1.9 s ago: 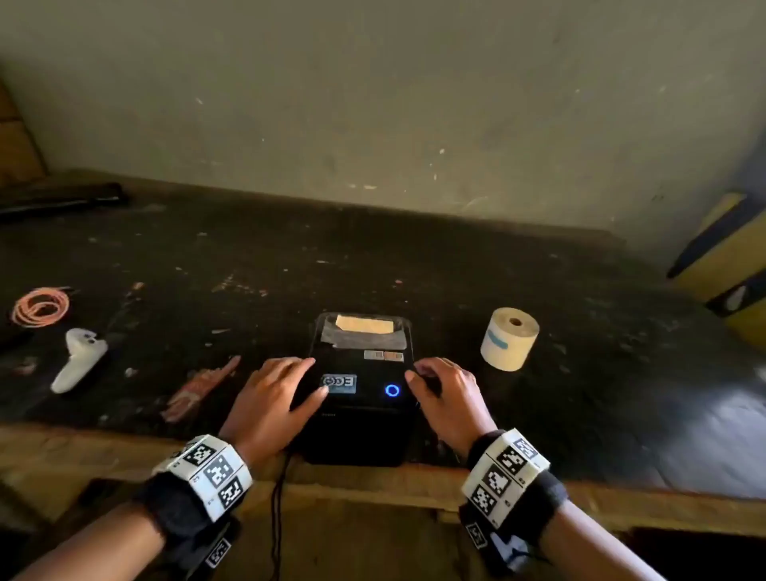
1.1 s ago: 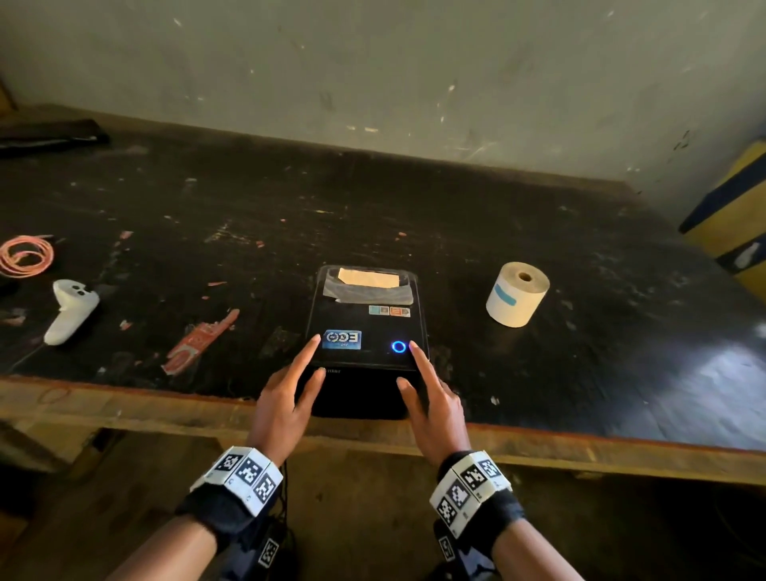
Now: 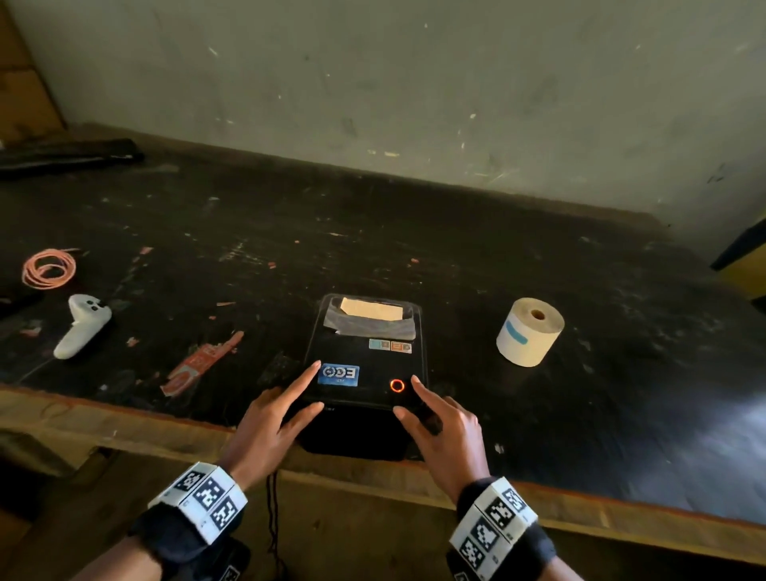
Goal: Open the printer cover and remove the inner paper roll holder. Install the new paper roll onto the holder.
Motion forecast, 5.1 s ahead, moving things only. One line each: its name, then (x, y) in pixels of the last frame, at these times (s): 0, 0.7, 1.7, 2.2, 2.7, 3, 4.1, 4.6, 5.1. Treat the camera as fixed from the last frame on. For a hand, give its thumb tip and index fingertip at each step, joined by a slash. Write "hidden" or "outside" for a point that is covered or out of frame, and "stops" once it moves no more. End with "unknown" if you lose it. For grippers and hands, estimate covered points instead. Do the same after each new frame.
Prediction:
black label printer's hinged cover: (367, 350) (366, 351) (379, 255) stops
brown cardboard core: hidden hidden (376, 332) (365, 336) (393, 294) (472, 313) (557, 375) (546, 358) (522, 386)
black roll holder spindle: hidden hidden (408, 336) (398, 338) (429, 295) (505, 318) (597, 375) (608, 375) (588, 407)
black roll holder end plate: hidden hidden hidden (333, 334) (361, 285) (441, 297) (460, 369) hidden hidden
left hand: (318, 406)/(317, 358) (313, 404)/(314, 357) (355, 256)/(329, 228) (338, 336)/(338, 326) (363, 301)/(364, 278) (446, 308)/(442, 288) (476, 366)/(457, 359) (535, 354)/(532, 348) (517, 391)/(512, 379)
right hand: (398, 412)/(414, 373) (398, 414)/(419, 367) (430, 281)/(439, 243) (395, 349)/(393, 333) (427, 320)/(430, 288) (503, 327)/(499, 312) (586, 372)/(578, 370) (636, 377)/(631, 387) (582, 411)/(584, 420)

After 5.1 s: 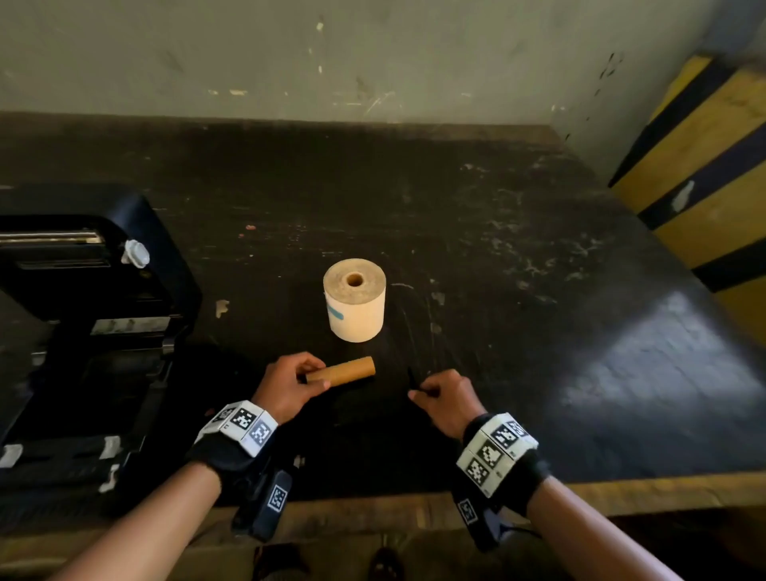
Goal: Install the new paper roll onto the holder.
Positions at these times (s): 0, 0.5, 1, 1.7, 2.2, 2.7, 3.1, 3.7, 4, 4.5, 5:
white paper roll: (356, 300) (356, 300) (364, 294) (393, 314) (377, 321) stops
black roll holder spindle: (413, 386) hidden hidden hidden hidden hidden hidden (396, 403) (396, 403) (396, 403) (443, 335)
blue tape strip: (335, 313) (335, 313) (350, 297) (401, 317) (385, 327) (387, 339) (382, 339) (450, 367) (461, 386) stops
left hand: (331, 382)/(329, 367) (309, 306)/(310, 310) (326, 287)/(344, 290) (376, 313)/(376, 307) (363, 326)/(366, 307) (362, 329)/(365, 315) (363, 324)/(365, 308) (362, 322)/(365, 306) (362, 322)/(365, 305) (366, 318)/(362, 309) (361, 322)/(365, 286)
right hand: (409, 390)/(415, 399) (374, 320)/(375, 282) (368, 301)/(358, 249) (409, 337)/(416, 289) (392, 325)/(389, 312) (388, 339)/(391, 336) (396, 348)/(398, 322) (452, 361)/(459, 363) (460, 395)/(463, 378) (402, 399)/(419, 384) (470, 354)/(477, 358)

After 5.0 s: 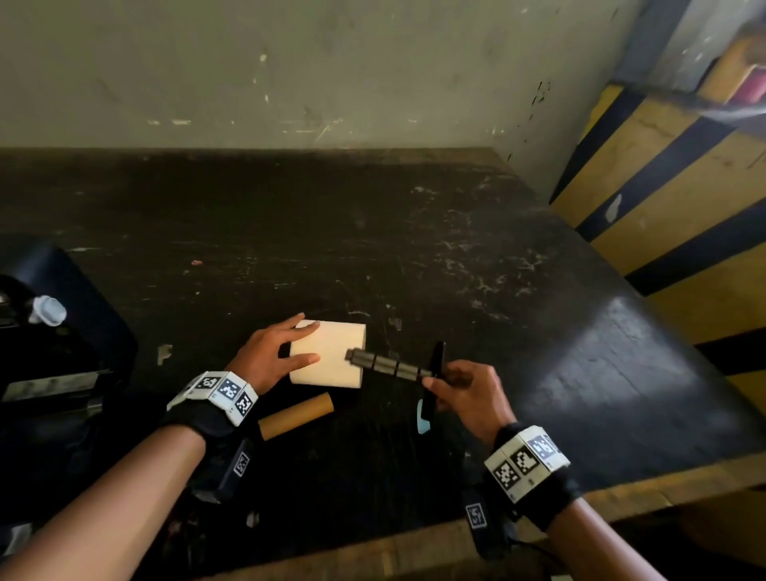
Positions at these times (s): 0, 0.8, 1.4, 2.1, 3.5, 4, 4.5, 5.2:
white paper roll: (328, 355) (330, 352) (330, 352) (327, 348) (319, 349) (310, 345) stops
black roll holder spindle: (395, 368) (397, 385) (379, 357) hidden hidden hidden hidden hidden
black roll holder end plate: hidden hidden hidden hidden (218, 373) (260, 342) (271, 349) hidden
left hand: (315, 358)/(317, 320) (313, 357)/(317, 316) (317, 355)/(320, 315) (317, 349)/(316, 313) (224, 368)/(218, 378) (263, 331)/(264, 333) (266, 331)/(269, 316) (298, 367)/(282, 315)
right hand: (426, 382)/(433, 385) (408, 402)/(424, 408) (383, 364)/(383, 362) (351, 341)/(354, 315) (340, 344)/(340, 317) (332, 342)/(333, 315) stops

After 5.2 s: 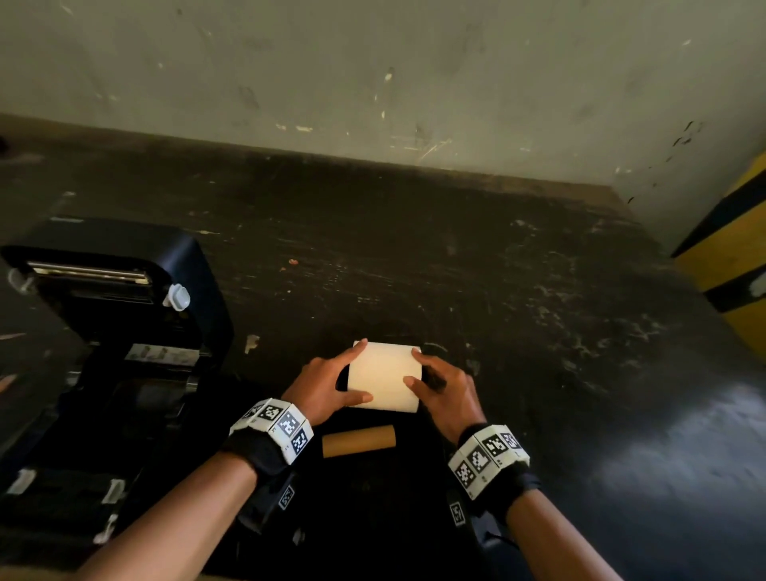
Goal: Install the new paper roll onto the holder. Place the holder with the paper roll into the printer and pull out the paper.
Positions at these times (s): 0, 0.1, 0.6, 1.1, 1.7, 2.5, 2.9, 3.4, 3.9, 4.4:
white paper roll: (384, 376) (384, 376) (358, 367) (109, 402) (80, 392) (95, 396) (88, 406) (84, 411) (79, 414) (98, 408)
left hand: (370, 394)/(364, 336) (369, 393)/(364, 336) (337, 394)/(331, 323) (74, 449)/(69, 345) (55, 421)/(67, 344) (64, 421)/(81, 350) (61, 435)/(78, 363) (52, 442)/(74, 379) (49, 448)/(70, 385) (61, 446)/(80, 382)
right hand: (406, 378)/(412, 349) (406, 380)/(412, 350) (379, 400)/(393, 334) (142, 442)/(165, 344) (89, 426)/(124, 349) (104, 423)/(138, 368) (97, 434)/(128, 380) (95, 455)/(115, 403) (100, 447)/(107, 406) (122, 450)/(124, 409)

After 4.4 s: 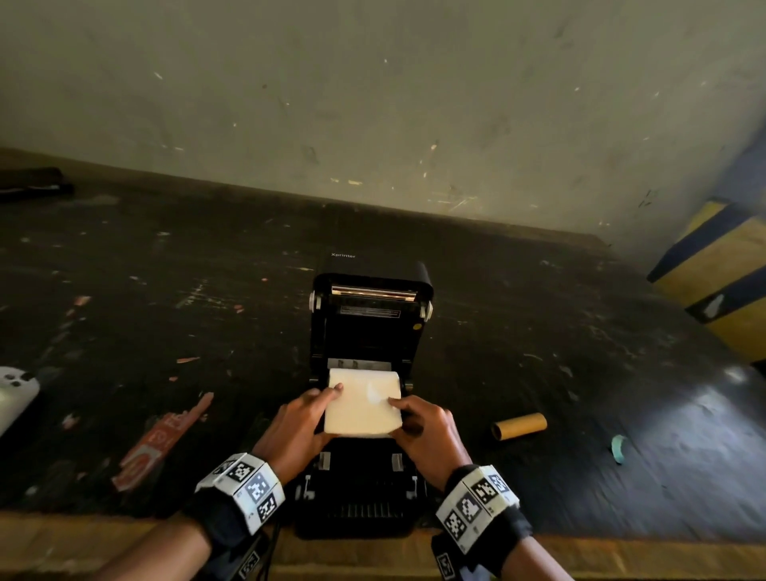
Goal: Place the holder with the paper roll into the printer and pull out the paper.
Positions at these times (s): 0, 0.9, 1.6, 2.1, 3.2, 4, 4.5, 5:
left hand: (337, 433)/(340, 383) (336, 429)/(342, 385) (330, 443)/(342, 400) (329, 442)/(342, 405) (335, 441)/(329, 432) (331, 441)/(327, 433) (326, 447)/(331, 436) (349, 492)/(348, 469)
right hand: (393, 432)/(386, 400) (391, 437)/(401, 423) (389, 445)/(402, 435) (391, 442)/(404, 434) (389, 439)/(403, 435) (391, 447)/(403, 438) (393, 442)/(399, 438) (384, 485)/(382, 469)

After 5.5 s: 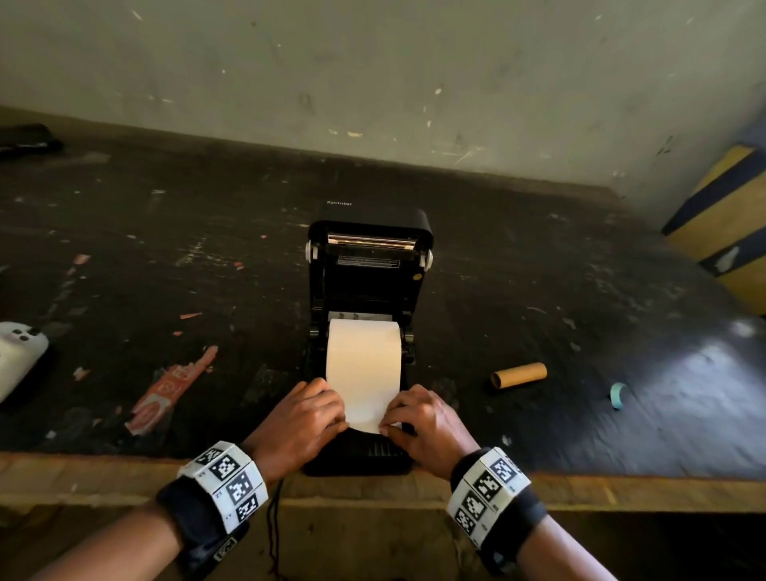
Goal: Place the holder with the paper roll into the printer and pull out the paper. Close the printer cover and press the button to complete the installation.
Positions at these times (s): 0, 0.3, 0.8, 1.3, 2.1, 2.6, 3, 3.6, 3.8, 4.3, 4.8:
black label printer's hinged cover: (369, 254) (369, 254) (369, 254) (369, 254) (367, 245) (372, 291) (369, 351) (369, 371) stops
left hand: (351, 423)/(343, 425) (350, 419)/(339, 429) (345, 503)/(335, 507) (344, 534)/(336, 495) (336, 207)/(334, 201) (334, 284)/(322, 247) (342, 417)/(316, 342) (354, 447)/(321, 365) (347, 440)/(318, 363) stops
right hand: (382, 427)/(379, 423) (389, 431)/(380, 426) (396, 504)/(382, 499) (391, 536)/(383, 504) (400, 226)/(408, 205) (421, 284)/(427, 256) (416, 410)/(423, 349) (404, 447)/(421, 371) stops

